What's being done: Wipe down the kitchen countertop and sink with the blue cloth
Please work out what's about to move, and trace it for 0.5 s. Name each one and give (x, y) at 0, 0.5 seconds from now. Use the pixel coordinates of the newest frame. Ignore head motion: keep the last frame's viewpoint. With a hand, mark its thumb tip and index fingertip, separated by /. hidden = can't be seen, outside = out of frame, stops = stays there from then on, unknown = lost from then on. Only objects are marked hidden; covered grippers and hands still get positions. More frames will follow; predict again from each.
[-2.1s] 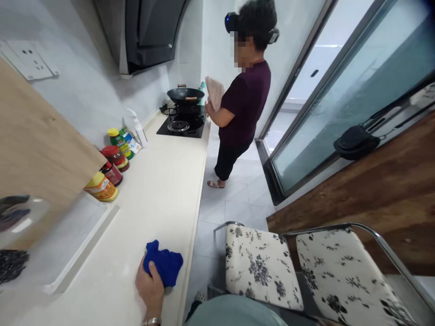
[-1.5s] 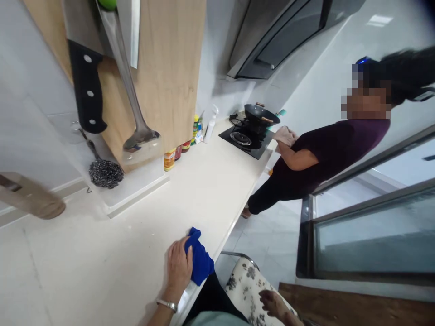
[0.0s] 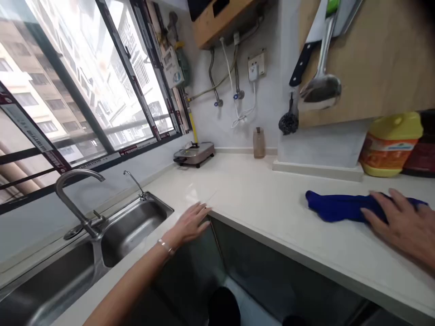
left hand: (212, 222)/(214, 210) (179, 241)/(175, 220)

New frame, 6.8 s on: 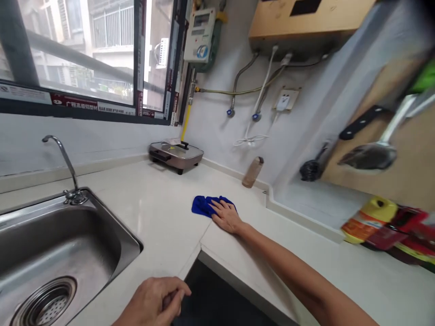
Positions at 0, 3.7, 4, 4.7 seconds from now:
blue cloth: (211, 206) (291, 222) (232, 208) (228, 224)
right hand: (212, 215)/(207, 204) (276, 219)/(283, 219) (221, 214)/(225, 206) (246, 235)/(239, 225)

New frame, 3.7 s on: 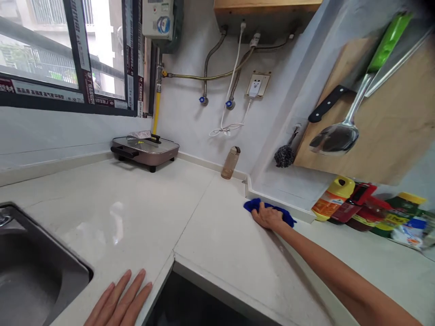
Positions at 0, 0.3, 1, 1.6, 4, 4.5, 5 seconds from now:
blue cloth: (269, 211) (211, 206) (206, 225) (197, 185) (100, 176) (136, 183) (151, 245)
right hand: (255, 210)/(262, 209) (199, 214)/(203, 204) (226, 234)/(218, 224) (221, 186)/(211, 174) unknown

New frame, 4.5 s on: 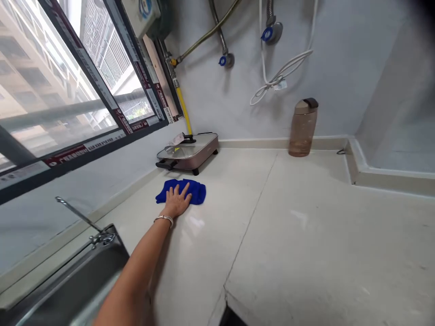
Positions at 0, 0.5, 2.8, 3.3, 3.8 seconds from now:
blue cloth: (181, 191) (197, 272) (181, 206) (294, 260) (247, 248)
left hand: (190, 197)/(185, 186) (206, 288)/(203, 252) (194, 207)/(184, 196) (321, 280)/(283, 231) (291, 261)/(261, 223)

